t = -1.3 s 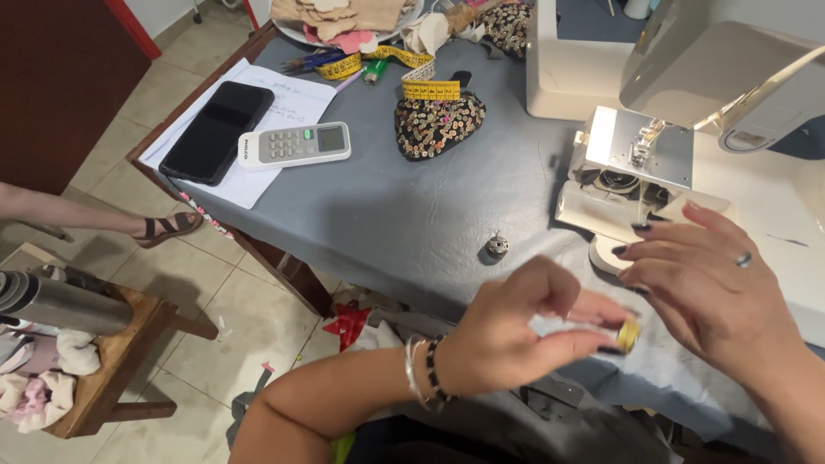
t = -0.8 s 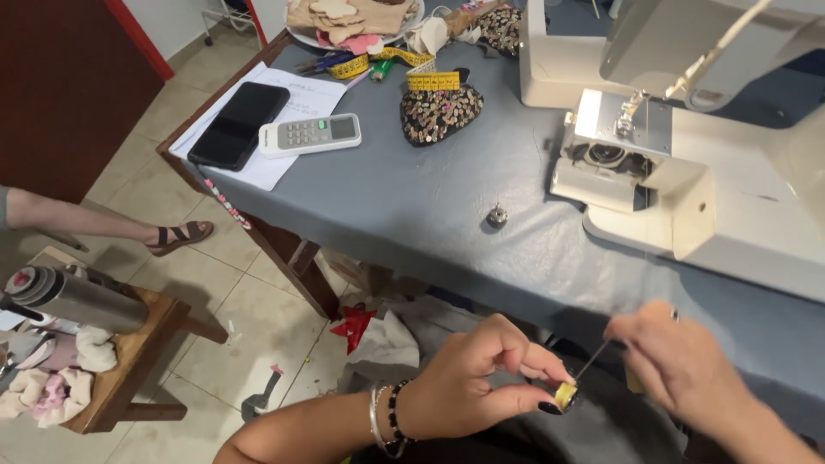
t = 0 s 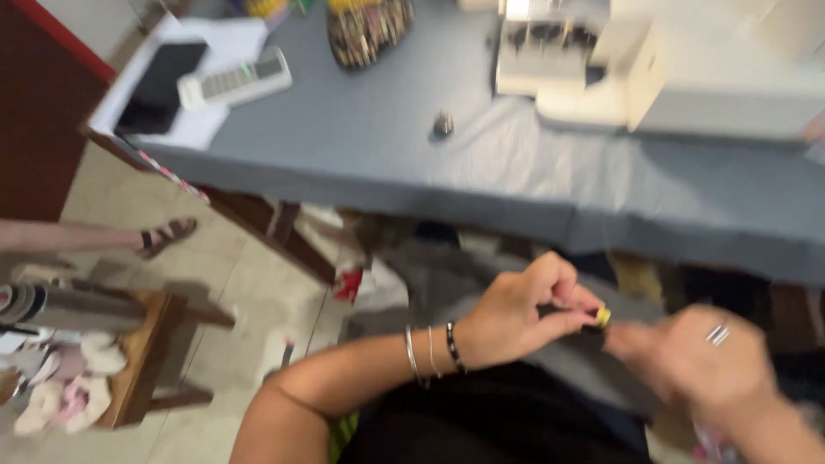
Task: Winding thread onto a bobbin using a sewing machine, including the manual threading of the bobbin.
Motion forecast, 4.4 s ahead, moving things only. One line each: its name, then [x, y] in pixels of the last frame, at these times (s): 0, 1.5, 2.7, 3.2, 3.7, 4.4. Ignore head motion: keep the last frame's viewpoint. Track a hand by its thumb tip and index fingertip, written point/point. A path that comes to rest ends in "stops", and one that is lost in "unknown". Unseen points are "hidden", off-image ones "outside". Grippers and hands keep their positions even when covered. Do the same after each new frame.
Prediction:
small metal bobbin with yellow thread: [602, 317] [581, 208] [533, 227] [516, 306] [550, 293] [588, 279]
left hand: [591, 318]/[560, 299] [564, 222]/[521, 211] [519, 236]/[475, 218] [501, 305]/[458, 285] unknown
right hand: [619, 357]/[614, 341] [597, 231]/[586, 211] [573, 143]/[578, 127] [594, 245]/[591, 248] [607, 274]/[601, 262] [596, 291]/[599, 293]

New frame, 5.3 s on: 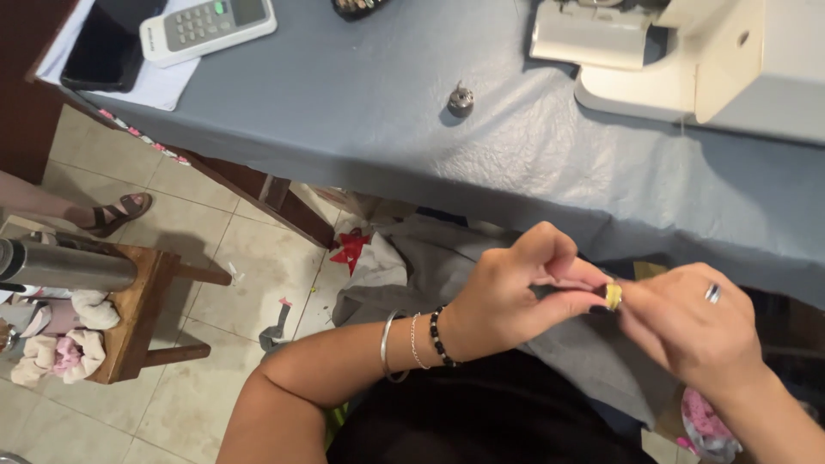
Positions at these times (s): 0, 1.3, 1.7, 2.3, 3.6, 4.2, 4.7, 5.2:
small metal bobbin with yellow thread: [614, 296] hidden hidden [620, 290] [621, 302] [625, 276] [626, 206] [606, 92]
left hand: [598, 301]/[559, 276] [444, 434]/[456, 366] [429, 456]/[448, 397] [602, 296]/[578, 269] [603, 306]/[573, 287] [611, 286]/[561, 260] [609, 219]/[563, 192] [595, 113]/[551, 83]
right hand: [615, 295]/[615, 287] [588, 179]/[578, 180] [600, 300]/[593, 296] [575, 381]/[586, 371] [618, 335]/[612, 329] [639, 304]/[636, 296] [655, 240]/[646, 226] [640, 132]/[631, 117]

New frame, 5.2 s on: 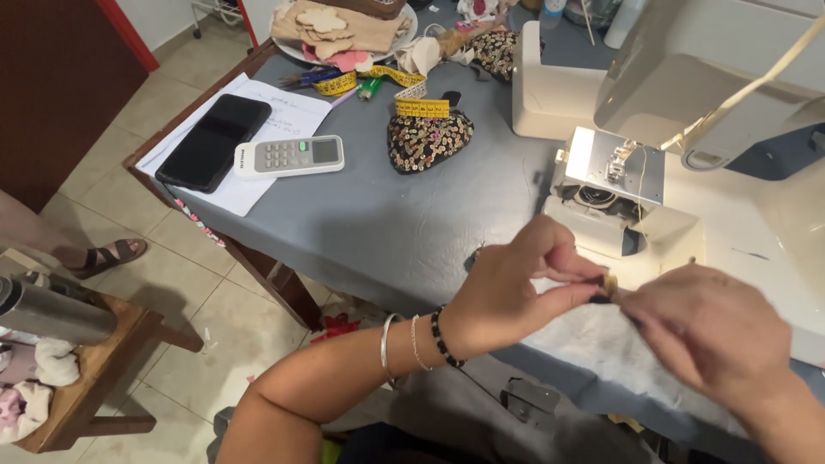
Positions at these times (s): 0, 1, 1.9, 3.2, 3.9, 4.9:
small metal bobbin with yellow thread: [608, 285] [602, 274] [611, 249] [585, 456] [587, 403] [598, 376]
left hand: [600, 298]/[568, 268] [584, 284]/[548, 263] [597, 261]/[549, 237] [568, 458]/[534, 436] [576, 415]/[541, 389] [585, 384]/[544, 360]
right hand: [631, 313]/[624, 299] [613, 269]/[605, 260] [602, 274]/[601, 264] outside/[593, 457] [608, 438]/[597, 427] [617, 346]/[609, 343]

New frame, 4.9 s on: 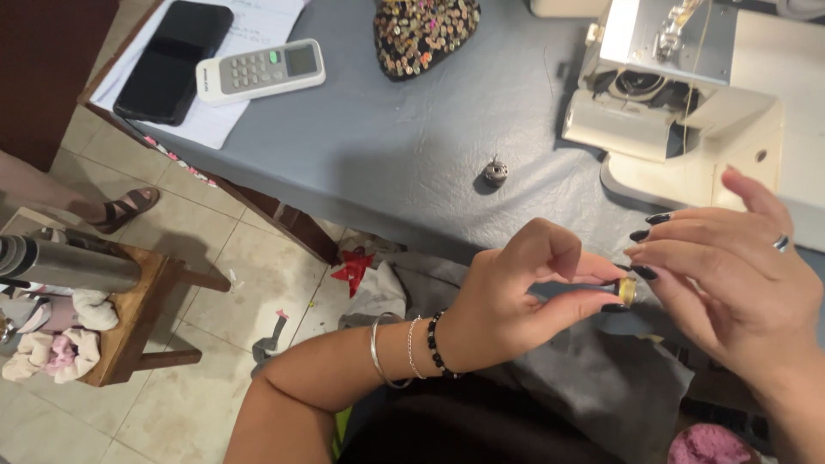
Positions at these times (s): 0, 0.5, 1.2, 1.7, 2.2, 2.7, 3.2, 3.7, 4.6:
small metal bobbin with yellow thread: [627, 291] [642, 211] [643, 243] [569, 358] [576, 424] [586, 352] [591, 350] [589, 336] [613, 312]
left hand: [610, 301]/[561, 277] [622, 216]/[581, 193] [610, 250]/[569, 208] [548, 364]/[513, 315] [562, 422]/[538, 382] [575, 360]/[544, 341] [577, 356]/[550, 343] [581, 345]/[538, 327] [595, 328]/[546, 312]
right hand: [650, 256]/[640, 254] [656, 238]/[650, 235] [677, 174]/[649, 175] [611, 322]/[587, 306] [595, 410]/[581, 404] [579, 391]/[577, 382] [600, 350]/[601, 344] [586, 367]/[590, 372] [647, 332]/[640, 322]

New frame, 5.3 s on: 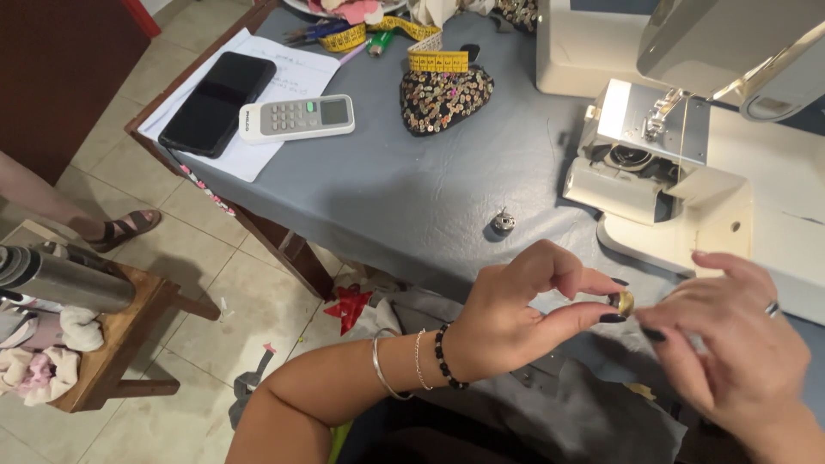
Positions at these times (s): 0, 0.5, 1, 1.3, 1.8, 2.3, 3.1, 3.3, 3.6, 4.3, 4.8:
small metal bobbin with yellow thread: [624, 304] [650, 232] [646, 206] [640, 268] [595, 388] [600, 404] [607, 427] [603, 426] [599, 402] [604, 398] [616, 403]
left hand: [604, 314]/[565, 298] [624, 239]/[579, 231] [634, 219]/[583, 199] [614, 278]/[570, 240] [573, 392]/[542, 348] outside/[567, 459] [592, 429]/[562, 403] [586, 430]/[552, 402] [584, 406]/[546, 385] [591, 403]/[549, 380] [602, 408]/[557, 380]
right hand: [660, 324]/[649, 314] [637, 257]/[633, 249] [663, 186]/[661, 186] [647, 191]/[631, 189] [638, 327]/[614, 316] outside [637, 414]/[627, 414] [623, 399]/[615, 394] [589, 426]/[582, 423] [592, 412]/[590, 410] [618, 387]/[614, 385]

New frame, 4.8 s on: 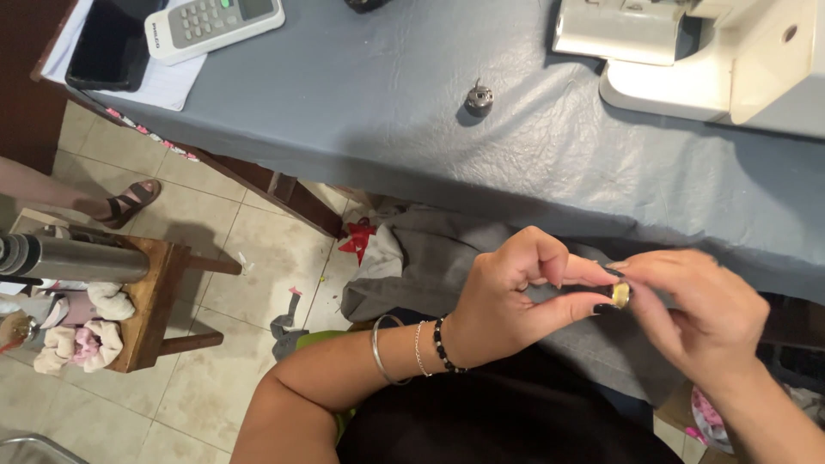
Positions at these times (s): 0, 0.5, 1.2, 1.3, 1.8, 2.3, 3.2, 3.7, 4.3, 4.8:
small metal bobbin with yellow thread: [620, 295] [637, 252] [662, 162] [671, 164] [648, 81] [641, 142] [610, 314] [598, 383] [589, 302] [584, 296]
left hand: [604, 303]/[549, 280] [621, 261]/[565, 244] [637, 179]/[583, 166] [644, 182]/[586, 161] [624, 96]/[560, 97] [618, 164]/[558, 132] [582, 377]/[557, 340] [573, 386]/[546, 349] [577, 311]/[526, 294] [570, 305]/[522, 287]
right hand: [628, 277]/[623, 276] [669, 249]/[668, 244] [688, 195]/[682, 187] [698, 161]/[693, 152] [664, 140]/[662, 136] [694, 73]/[674, 72] [658, 300]/[650, 293] [601, 331]/[600, 342] [614, 281]/[611, 283] [617, 287]/[608, 289]

